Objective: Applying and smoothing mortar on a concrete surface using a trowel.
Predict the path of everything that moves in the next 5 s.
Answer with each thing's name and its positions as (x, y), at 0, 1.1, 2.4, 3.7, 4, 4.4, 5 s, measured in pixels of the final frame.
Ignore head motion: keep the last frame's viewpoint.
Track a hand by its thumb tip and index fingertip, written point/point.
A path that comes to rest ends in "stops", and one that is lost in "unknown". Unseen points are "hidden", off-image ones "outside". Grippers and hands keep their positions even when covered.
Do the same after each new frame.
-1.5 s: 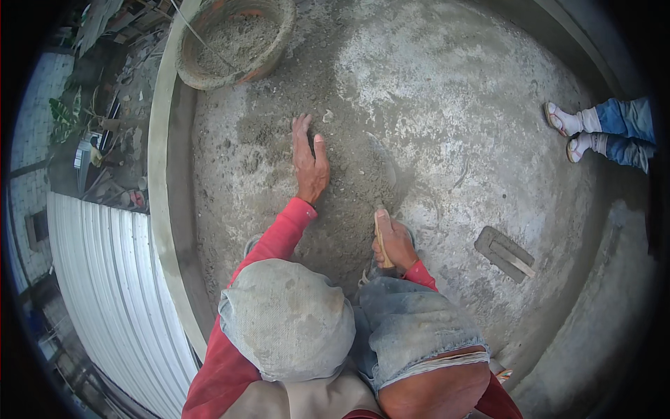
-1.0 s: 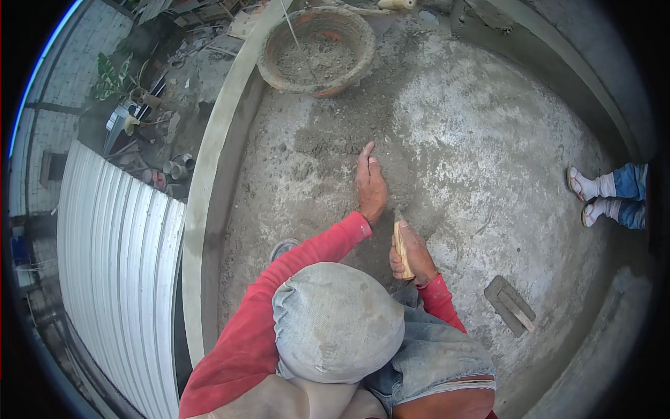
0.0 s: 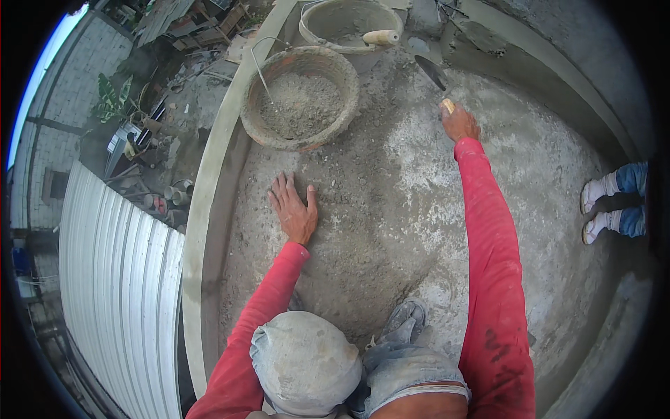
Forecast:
pointed trowel with wooden handle: (437, 83) (431, 98) (470, 107) (461, 99) (407, 160) (416, 134) (433, 99)
right hand: (441, 107)/(453, 110) (453, 117)/(463, 112) (478, 110)/(478, 128) (458, 103)/(464, 121) (422, 168)/(436, 175) (431, 146)/(439, 158) (434, 119)/(441, 140)

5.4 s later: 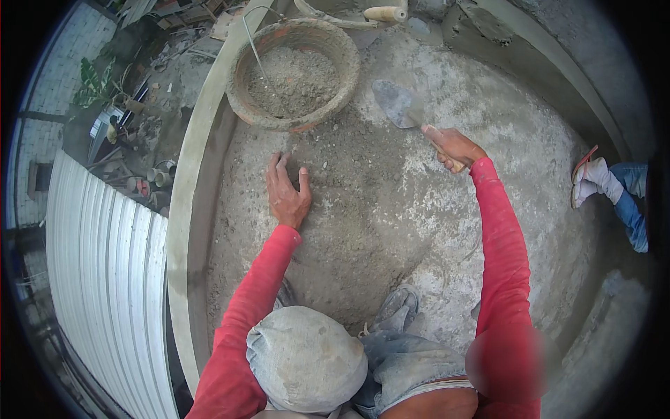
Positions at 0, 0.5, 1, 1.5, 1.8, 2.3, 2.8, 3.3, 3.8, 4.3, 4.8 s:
pointed trowel with wooden handle: (409, 115) (442, 122) (438, 145) (396, 199) (389, 192) (391, 170) (407, 208) (391, 222) (385, 243) (401, 95) (442, 193)
left hand: (303, 171)/(286, 156) (318, 178)/(311, 159) (326, 184)/(315, 162) (322, 186)/(314, 165) (326, 188)/(317, 167) (330, 187)/(321, 166) (325, 189)/(317, 168) (340, 187)/(338, 169) (354, 183)/(356, 166) (319, 93)/(303, 60) (338, 182)/(327, 159)
right hand: (424, 127)/(428, 145) (444, 155)/(448, 167) (432, 174)/(433, 186) (408, 219)/(413, 230) (401, 210)/(405, 224) (397, 190)/(401, 204) (413, 232)/(412, 245) (380, 246)/(378, 259) (379, 259)/(376, 271) (402, 149)/(418, 144) (426, 220)/(419, 230)

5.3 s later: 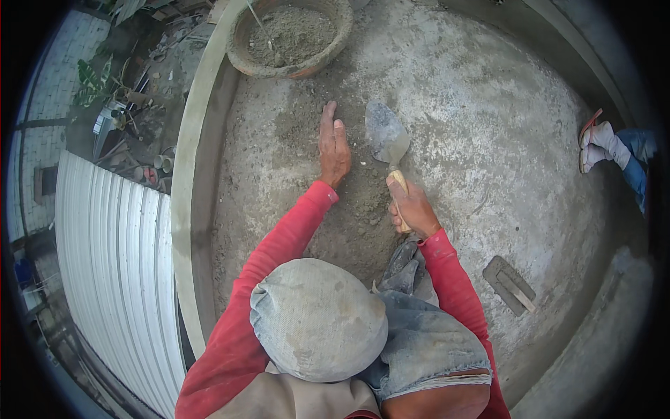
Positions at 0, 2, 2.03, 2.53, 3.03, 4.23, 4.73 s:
pointed trowel with wooden handle: (392, 152) (396, 209) (410, 203) (416, 207) (465, 215) (387, 251) (371, 128)
left hand: (338, 121)/(332, 103) (368, 172)/(369, 145) (369, 173)/(371, 146) (382, 174)/(385, 148) (378, 166)/(379, 142) (388, 200)/(397, 185) (340, 37)/(344, 16)
right hand: (401, 169)/(399, 183) (412, 237)/(406, 250) (423, 234)/(414, 245) (428, 227)/(420, 241) (449, 238)/(436, 250) (369, 263)/(358, 271) (352, 163)/(349, 172)

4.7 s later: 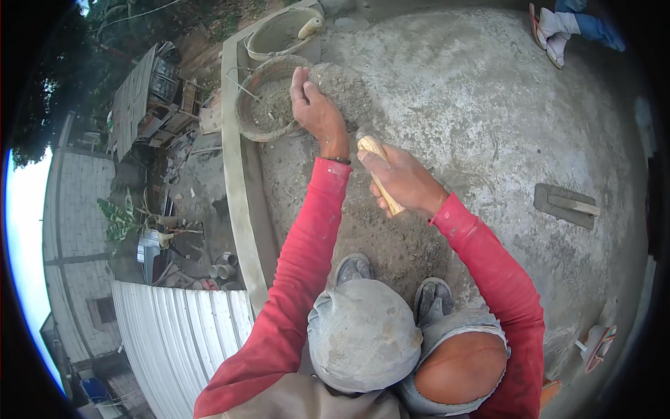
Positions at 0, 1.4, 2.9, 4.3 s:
pointed trowel with wooden handle: (361, 128) (467, 221) (529, 243) (495, 308)
left hand: (309, 85)/(303, 71) (433, 200)/(430, 179) (425, 184)/(427, 169) (414, 206)/(415, 201)
right hand: (361, 156)/(367, 168) (456, 252)/(452, 265) (504, 252)/(492, 264) (478, 323)/(466, 327)

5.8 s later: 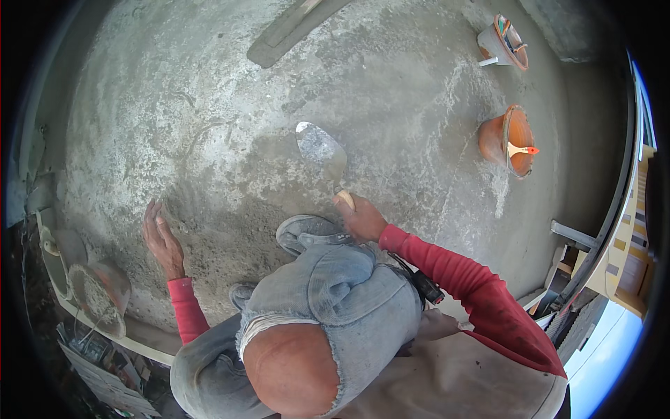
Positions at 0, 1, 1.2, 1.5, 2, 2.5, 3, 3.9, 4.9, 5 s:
pointed trowel with wooden handle: (330, 163) (197, 195) (201, 139) (216, 198) (209, 144) (214, 210) (176, 193) (89, 257) (327, 148) (344, 173)
left hand: (161, 215)/(161, 202) (175, 238)/(161, 237) (180, 231)/(167, 227) (184, 231)/(172, 226) (179, 236)/(167, 231) (172, 231)/(161, 224) (184, 239)/(171, 237) (95, 336)/(85, 337) (221, 403)/(226, 374) outside
right hand: (333, 200)/(336, 206) (214, 187)/(241, 179) (218, 162)/(243, 168) (234, 204)/(256, 205) (228, 163)/(247, 171) (227, 212)/(249, 214) (185, 186)/(210, 178) (116, 263)/(120, 238) (336, 174)/(347, 172) (346, 193)/(356, 196)

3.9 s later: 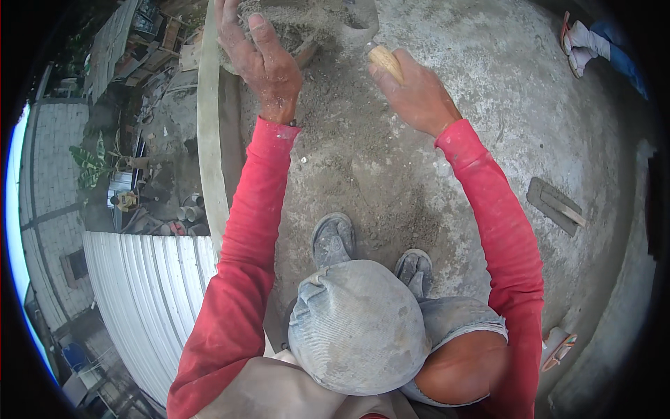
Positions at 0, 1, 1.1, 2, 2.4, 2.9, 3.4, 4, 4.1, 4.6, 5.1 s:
pointed trowel with wooden handle: (362, 29) (475, 264) (453, 279) (373, 251) (395, 261) (423, 320) (389, 315) (367, 305) (345, 273) (332, 209) (334, 195)
left hand: (258, 31)/(240, 6) (333, 330)/(332, 295) outside/(285, 397) outside/(342, 410) outside/(357, 416) outside/(363, 417) outside/(384, 408) outside/(395, 412) outside/(392, 411) outside/(395, 409) outside/(412, 405)
right hand: (371, 77)/(389, 79) (462, 279)/(458, 283) (442, 288)/(435, 294) (368, 268)/(366, 274) (385, 277)/(385, 283) (402, 314)/(394, 318) (381, 306)/(371, 305) (358, 284)/(350, 284) (334, 259)/(324, 264) (329, 221)/(321, 227) (312, 192)/(312, 204)

